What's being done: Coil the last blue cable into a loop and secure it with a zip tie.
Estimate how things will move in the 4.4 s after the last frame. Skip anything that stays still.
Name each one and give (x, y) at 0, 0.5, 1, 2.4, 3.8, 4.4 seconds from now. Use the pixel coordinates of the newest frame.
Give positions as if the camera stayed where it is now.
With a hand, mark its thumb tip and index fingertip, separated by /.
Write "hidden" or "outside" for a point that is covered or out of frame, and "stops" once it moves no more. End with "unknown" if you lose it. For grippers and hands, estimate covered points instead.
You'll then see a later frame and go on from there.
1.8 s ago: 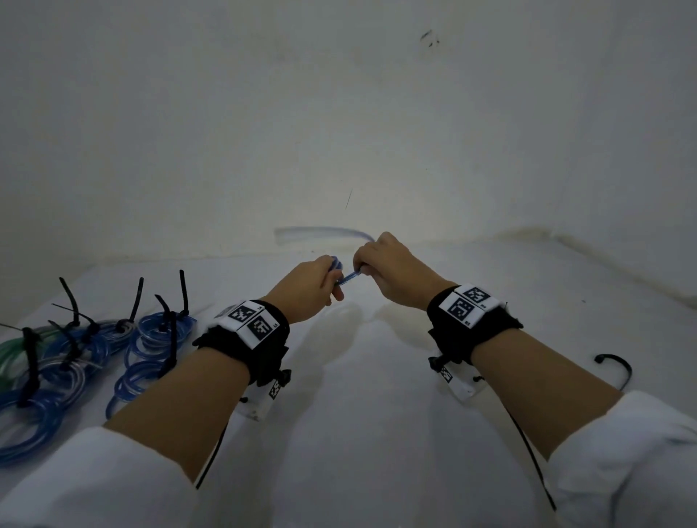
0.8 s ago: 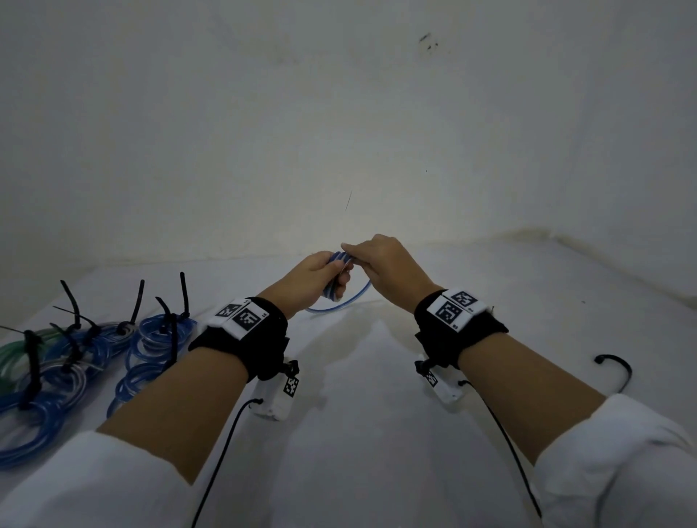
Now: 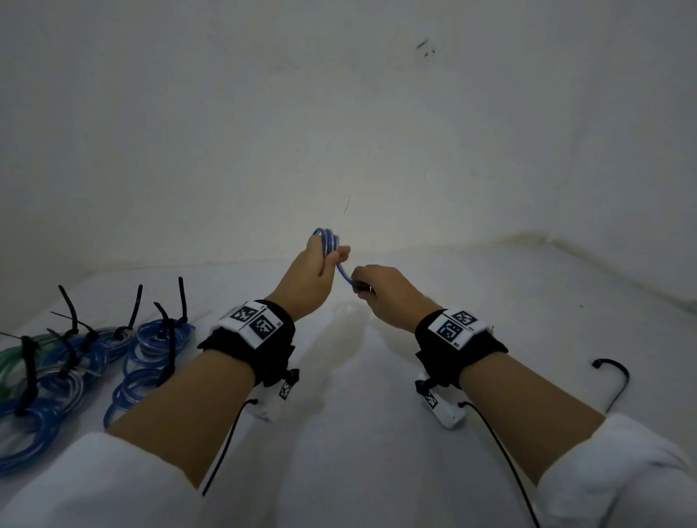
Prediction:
blue cable: (329, 246) (344, 270) (345, 271) (340, 263) (436, 287) (529, 302)
left hand: (332, 249)/(337, 247) (339, 271)/(342, 279) (342, 261)/(345, 274) (336, 252)/(341, 260) (425, 268)/(438, 285) (522, 281)/(525, 298)
right hand: (364, 290)/(362, 293) (370, 279)/(356, 275) (362, 262)/(359, 261) (353, 274)/(356, 270) (443, 268)/(439, 265) (601, 342)/(578, 338)

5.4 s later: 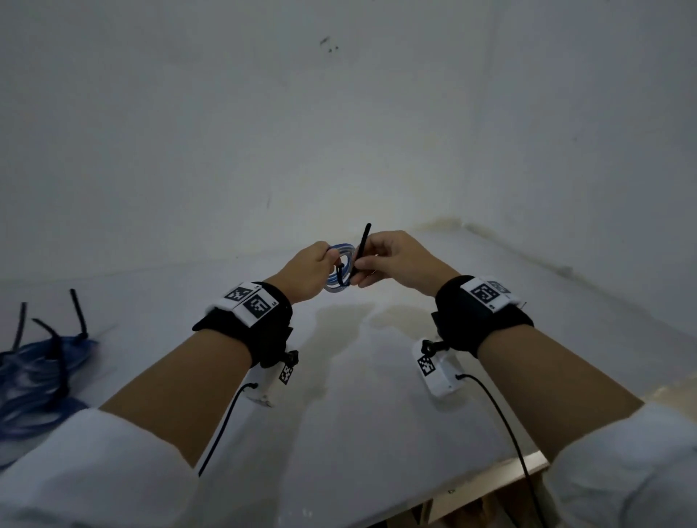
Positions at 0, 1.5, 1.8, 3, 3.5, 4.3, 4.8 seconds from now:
blue cable: (340, 268) (251, 270) (253, 272) (268, 287) (266, 288) (269, 297) (205, 288)
black zip tie: (358, 255) (251, 260) (254, 260) (279, 257) (276, 256) (281, 263) (200, 253)
left hand: (333, 248)/(335, 263) (243, 248)/(242, 255) (244, 248)/(245, 254) (268, 265)/(277, 267) (259, 261)/(273, 259) (264, 267)/(273, 273) (199, 261)/(204, 263)
right hand: (358, 263)/(351, 261) (262, 257)/(261, 264) (267, 256)/(264, 264) (280, 234)/(286, 238) (284, 231)/(291, 233) (287, 236)/(292, 237) (214, 255)/(215, 271)

